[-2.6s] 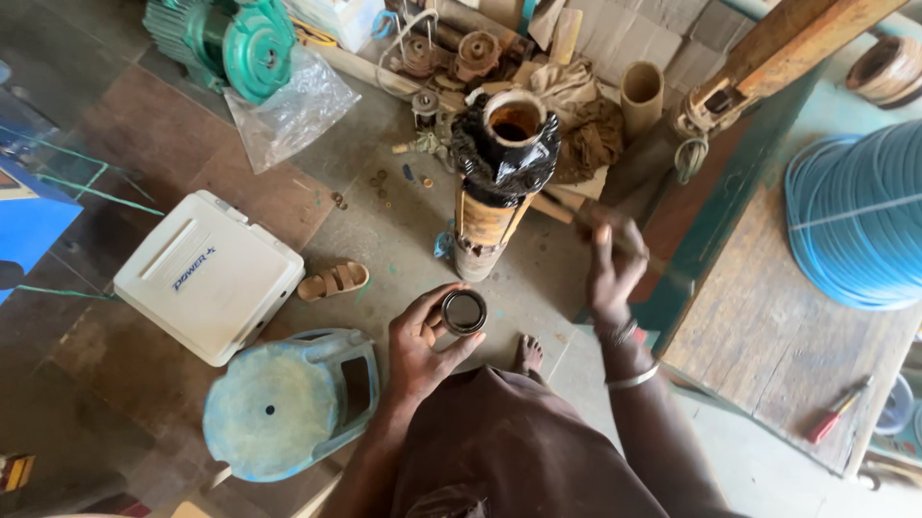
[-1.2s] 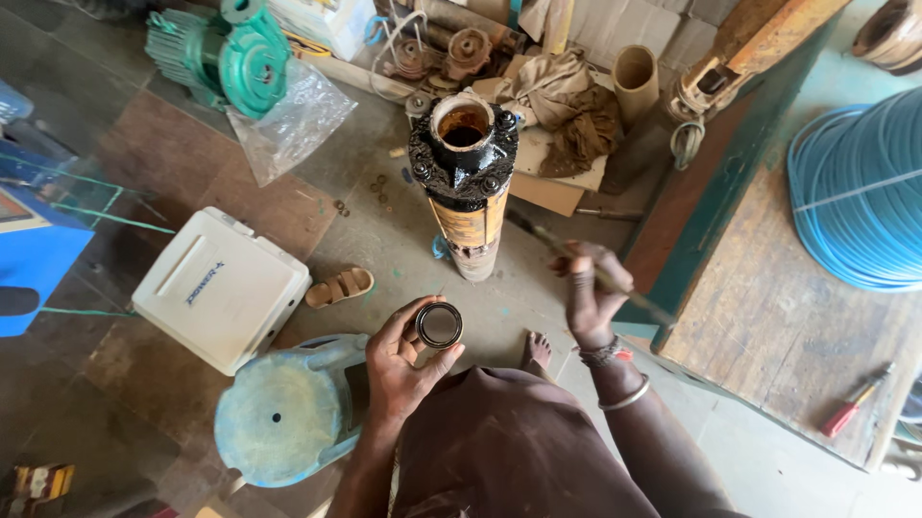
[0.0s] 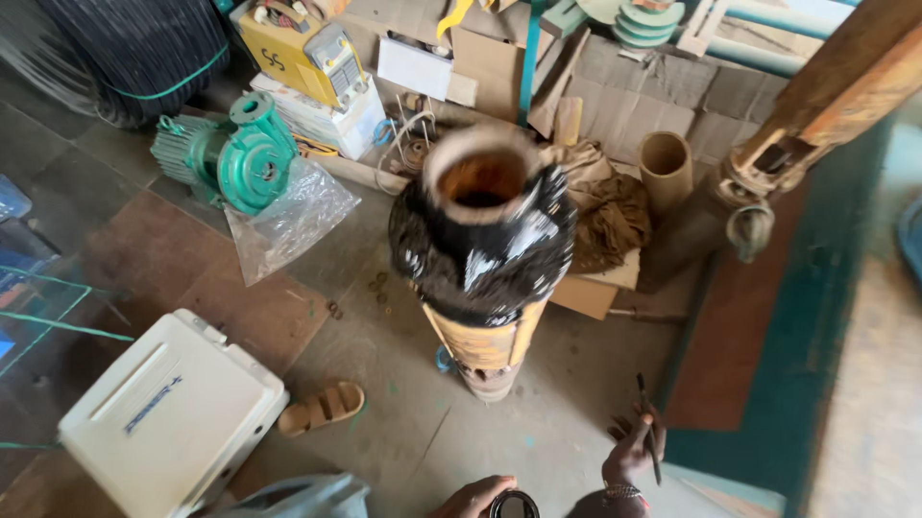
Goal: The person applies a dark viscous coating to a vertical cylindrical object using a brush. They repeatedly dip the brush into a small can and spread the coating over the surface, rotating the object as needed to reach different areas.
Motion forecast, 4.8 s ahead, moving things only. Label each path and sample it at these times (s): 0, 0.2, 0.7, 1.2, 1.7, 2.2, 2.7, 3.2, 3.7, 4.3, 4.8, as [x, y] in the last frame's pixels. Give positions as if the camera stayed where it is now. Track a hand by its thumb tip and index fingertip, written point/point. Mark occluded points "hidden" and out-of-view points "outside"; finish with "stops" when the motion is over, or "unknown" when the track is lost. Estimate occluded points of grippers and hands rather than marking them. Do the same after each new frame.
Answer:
small can of black paint: [514, 505] [501, 467] [505, 446] [489, 457] [490, 435] [494, 437] [494, 432] [485, 417] [487, 417] [487, 411] [483, 407]
green-handled paintbrush: [650, 427] [628, 403] [626, 412] [616, 462] [629, 463] [567, 401] [587, 388] [597, 421] [604, 442] [587, 428] [591, 416]
left hand: [521, 506]/[527, 470] [520, 469]/[522, 438] [516, 445]/[506, 413] [503, 468]/[483, 432] [505, 445]/[485, 411] [512, 444]/[488, 410] [513, 439]/[489, 404] [506, 427]/[482, 387] [506, 429]/[484, 389] [503, 427]/[483, 386] [499, 425]/[478, 384]
right hand: [656, 399]/[654, 387] [636, 385]/[637, 367] [632, 421]/[633, 392] [610, 462]/[610, 441] [589, 456]/[587, 433] [523, 418]/[528, 410] [574, 392]/[567, 383] [572, 415]/[572, 404] [575, 439]/[573, 426] [579, 430]/[575, 416] [590, 414]/[584, 401]

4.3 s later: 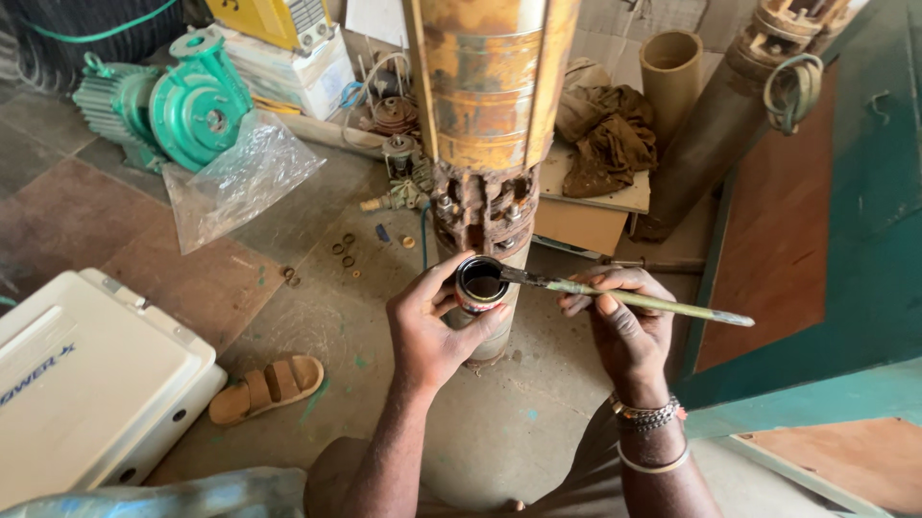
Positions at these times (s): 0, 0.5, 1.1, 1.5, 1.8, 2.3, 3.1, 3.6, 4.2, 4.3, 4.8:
small can of black paint: [481, 282] [476, 284] [453, 314] [440, 322] [440, 323] [438, 326] [437, 326] [437, 326] [439, 325] [440, 327] [424, 342]
green-handled paintbrush: [624, 296] [625, 294] [631, 221] [617, 221] [616, 226] [623, 223] [621, 232] [617, 228] [620, 224] [611, 234] [613, 232]
left hand: [505, 302]/[474, 247] [498, 307]/[467, 252] [476, 339]/[444, 283] [464, 347]/[430, 291] [464, 347]/[430, 292] [461, 348]/[428, 293] [460, 349]/[427, 295] [461, 350]/[429, 296] [460, 349]/[429, 295] [461, 350]/[429, 296] [448, 366]/[410, 315]
right hand: [613, 300]/[605, 286] [623, 290]/[612, 278] [628, 210]/[627, 195] [612, 205]/[610, 193] [609, 209]/[608, 197] [606, 212]/[603, 201] [607, 208]/[602, 197] [607, 205]/[597, 195] [602, 214]/[594, 203] [601, 215]/[592, 204] [610, 224]/[605, 209]

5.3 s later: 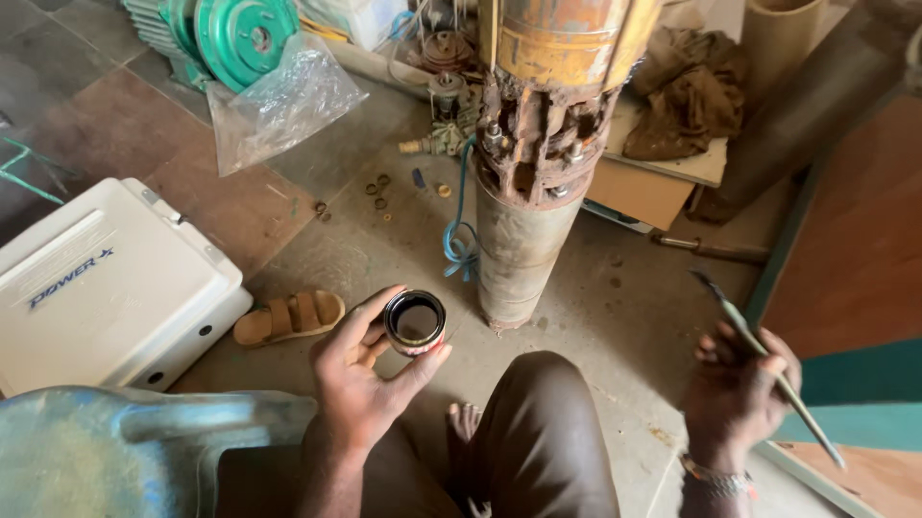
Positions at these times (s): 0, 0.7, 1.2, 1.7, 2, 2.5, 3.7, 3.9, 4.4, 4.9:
small can of black paint: [415, 322] [389, 314] [376, 297] [411, 294] [431, 310] [432, 307] [390, 295] [406, 297] [424, 297] [437, 304]
green-handled paintbrush: [766, 364] [708, 332] [730, 325] [744, 306] [701, 304] [605, 301] [752, 326] [737, 323] [665, 289] [682, 314]
left hand: [439, 347]/[402, 289] [429, 322]/[382, 275] [421, 313]/[376, 273] [442, 313]/[400, 277] [452, 314]/[417, 281] [463, 286]/[424, 260] [423, 301]/[389, 274] [438, 295]/[406, 269] [454, 271]/[424, 240] [456, 280]/[436, 254]
right hand: [780, 359]/[764, 337] [715, 331]/[710, 327] [740, 321]/[719, 314] [742, 301]/[702, 305] [680, 311]/[688, 288] [600, 285]/[603, 256] [746, 325]/[751, 319] [719, 321]/[727, 305] [640, 287]/[669, 256] [658, 338]/[654, 332]

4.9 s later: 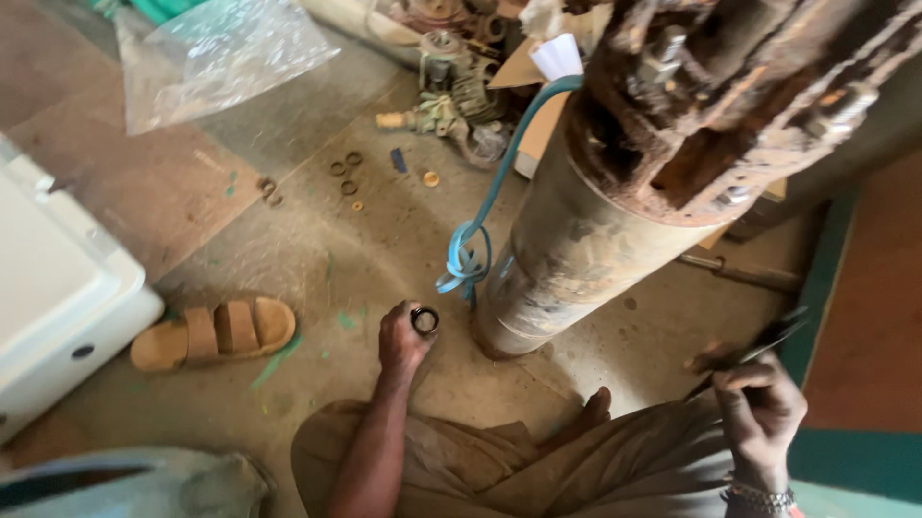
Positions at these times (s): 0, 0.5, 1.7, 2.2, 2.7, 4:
small can of black paint: [425, 321] [432, 340] stops
green-handled paintbrush: [749, 354] [474, 364] [434, 361] [455, 370] [452, 369] [468, 370]
left hand: [463, 296]/[438, 260] [472, 316]/[450, 279] [391, 314]/[338, 281] [408, 316]/[354, 285] [423, 333]/[373, 297] [437, 338]/[400, 309]
right hand: [713, 381]/[715, 376] [469, 368]/[463, 341] [425, 352]/[420, 341] [440, 362]/[437, 351] [442, 357]/[441, 347] [453, 373]/[477, 329]

